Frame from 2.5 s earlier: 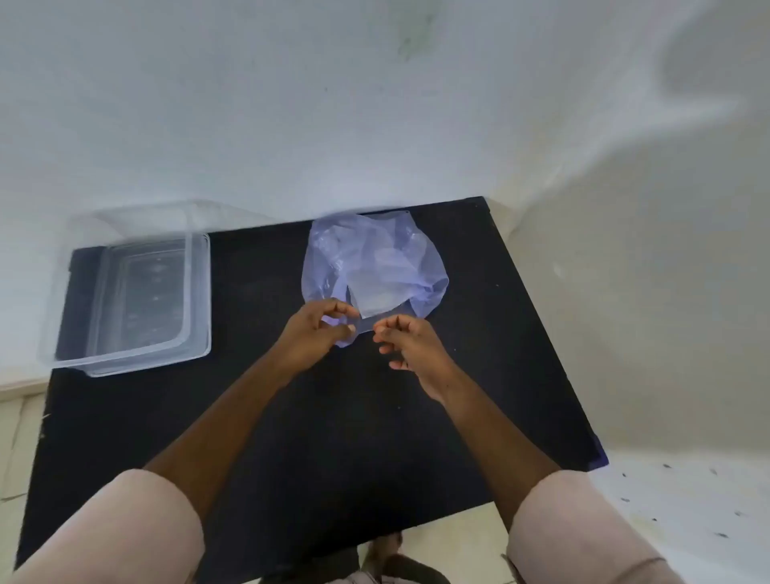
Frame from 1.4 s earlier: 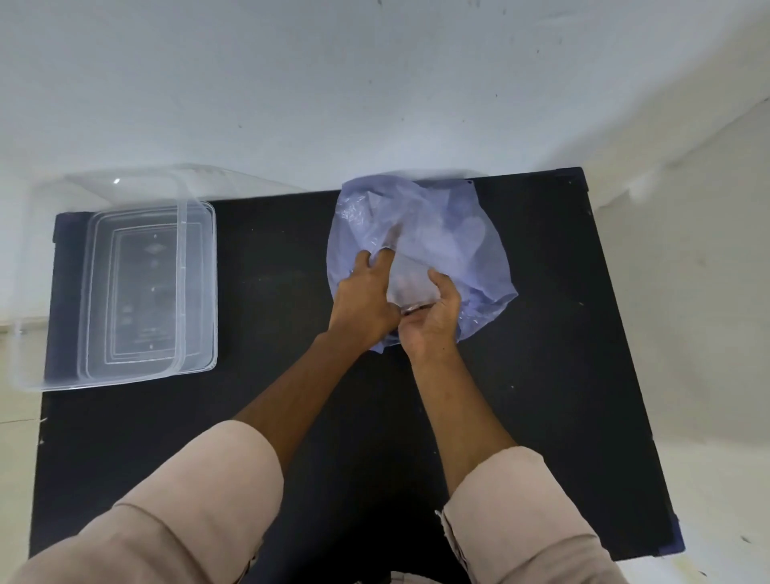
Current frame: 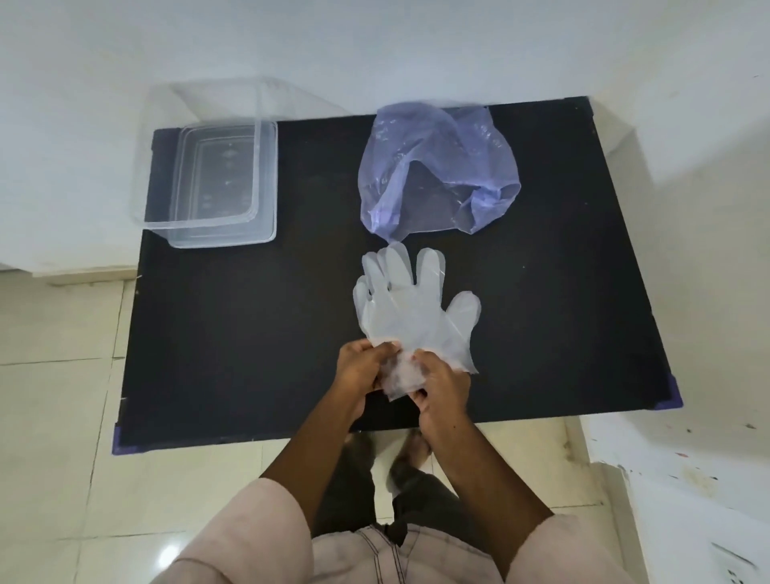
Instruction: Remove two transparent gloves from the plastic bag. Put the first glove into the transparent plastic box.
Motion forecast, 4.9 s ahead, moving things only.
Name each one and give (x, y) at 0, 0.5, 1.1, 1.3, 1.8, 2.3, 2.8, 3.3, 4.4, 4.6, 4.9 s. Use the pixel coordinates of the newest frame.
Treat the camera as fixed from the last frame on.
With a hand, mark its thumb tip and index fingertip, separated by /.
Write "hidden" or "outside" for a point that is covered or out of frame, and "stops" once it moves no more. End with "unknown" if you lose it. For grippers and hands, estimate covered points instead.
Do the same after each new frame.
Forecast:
transparent plastic glove: (411, 323) (333, 332) (327, 332) (329, 333) (326, 332) (315, 325) (311, 324) (319, 307) (321, 216) (317, 213) (314, 215)
transparent plastic glove: (409, 315) (339, 322) (342, 348) stops
left hand: (397, 346)/(395, 350) (305, 344)/(311, 352) (289, 381)/(299, 382) (292, 383)/(304, 386) (286, 380)/(297, 382) (311, 409)/(312, 374) (314, 411)/(320, 375) (307, 415)/(316, 381) (304, 417)/(315, 381) (306, 367)/(314, 343) (271, 214)/(224, 127)
right hand: (413, 348)/(433, 352) (369, 367)/(374, 364) (294, 415)/(310, 379) (297, 406)/(310, 383) (311, 374)/(316, 379) (315, 354)/(322, 359) (323, 326)/(324, 329) (317, 265)/(317, 272) (305, 133)/(308, 144) (305, 147)/(303, 162) (274, 158)/(276, 171)

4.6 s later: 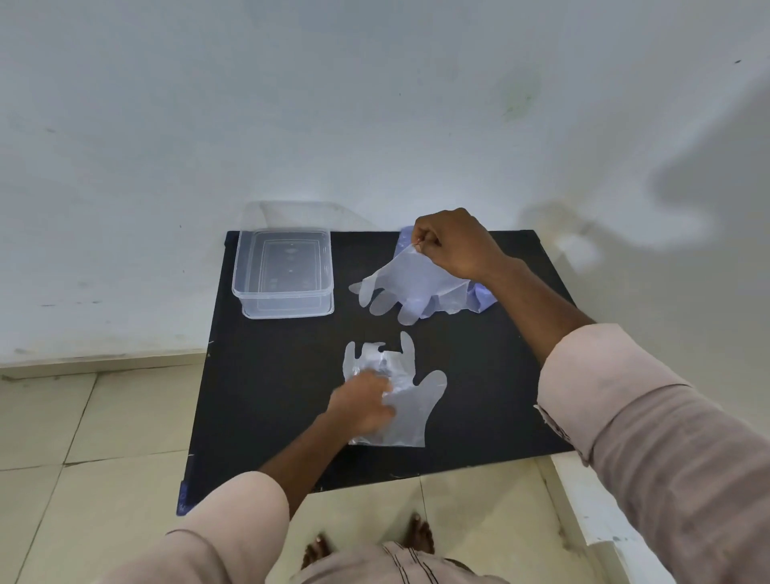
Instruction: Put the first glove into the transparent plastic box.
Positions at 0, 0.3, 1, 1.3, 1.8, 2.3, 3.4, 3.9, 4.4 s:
transparent plastic glove: (415, 281) (420, 280) (408, 289) (397, 297) (379, 304) (366, 308) (342, 263) (286, 220) (277, 155)
left hand: (394, 398)/(393, 382) (415, 273)/(389, 225) (400, 250)/(400, 250) (392, 256)/(393, 256) (364, 259)/(369, 259) (340, 263)/(345, 268) (314, 200)/(326, 214) (253, 152)/(264, 165) (245, 129)/(257, 138)
right hand: (428, 239)/(421, 247) (415, 243)/(411, 251) (466, 234)/(475, 222) (449, 270)/(450, 266) (412, 275)/(409, 270) (407, 269)/(412, 270) (372, 208)/(364, 212) (309, 156)/(298, 160) (305, 140)/(295, 142)

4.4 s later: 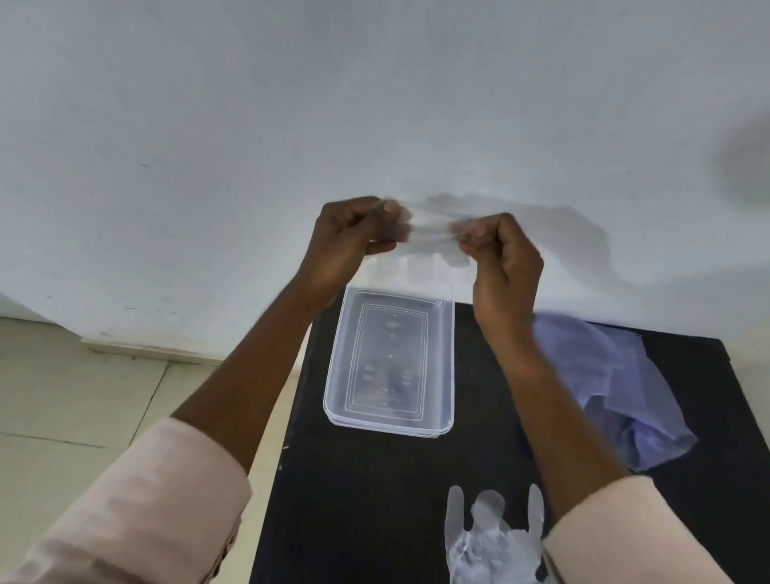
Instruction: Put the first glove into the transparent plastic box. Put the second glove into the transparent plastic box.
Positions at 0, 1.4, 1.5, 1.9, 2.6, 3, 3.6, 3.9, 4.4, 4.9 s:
transparent plastic glove: (423, 250) (390, 355) (391, 355) (398, 374) stops
transparent plastic glove: (493, 556) (493, 556) (493, 556) (493, 556) (493, 556) (493, 556) (488, 582) outside (512, 576) outside
left hand: (390, 217)/(404, 230) (360, 413)/(356, 392) (361, 411)/(357, 389) (406, 346)/(412, 342) (549, 521)/(553, 511) outside outside outside outside outside
right hand: (475, 244)/(463, 251) (423, 420)/(413, 403) (422, 419)/(411, 398) (422, 361)/(423, 348) (578, 520)/(564, 507) outside outside outside outside outside

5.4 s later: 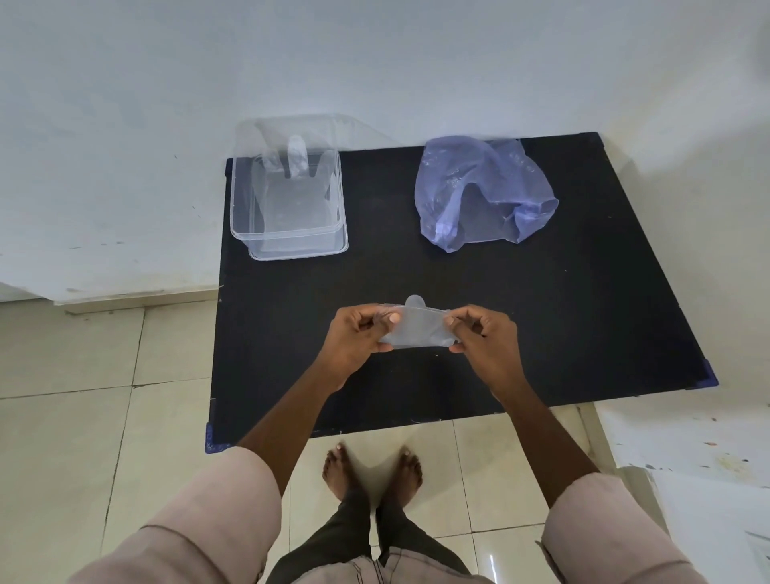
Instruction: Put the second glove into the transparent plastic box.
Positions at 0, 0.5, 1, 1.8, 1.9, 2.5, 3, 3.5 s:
transparent plastic glove: (416, 326) (415, 311) (353, 229) (259, 49) (262, 80) (293, 168) (295, 191) (301, 206)
left hand: (397, 314)/(404, 313) (390, 273)/(399, 283) (309, 150)/(319, 163) outside (206, 28)/(216, 42) (277, 176)/(276, 184) (282, 210)/(277, 209) (279, 239)/(281, 225)
right hand: (451, 319)/(448, 319) (453, 288)/(446, 294) (376, 165)/(368, 163) outside/(266, 3) (269, 36)/(277, 53) (297, 173)/(300, 178) (301, 197)/(302, 196) (312, 233)/(308, 221)

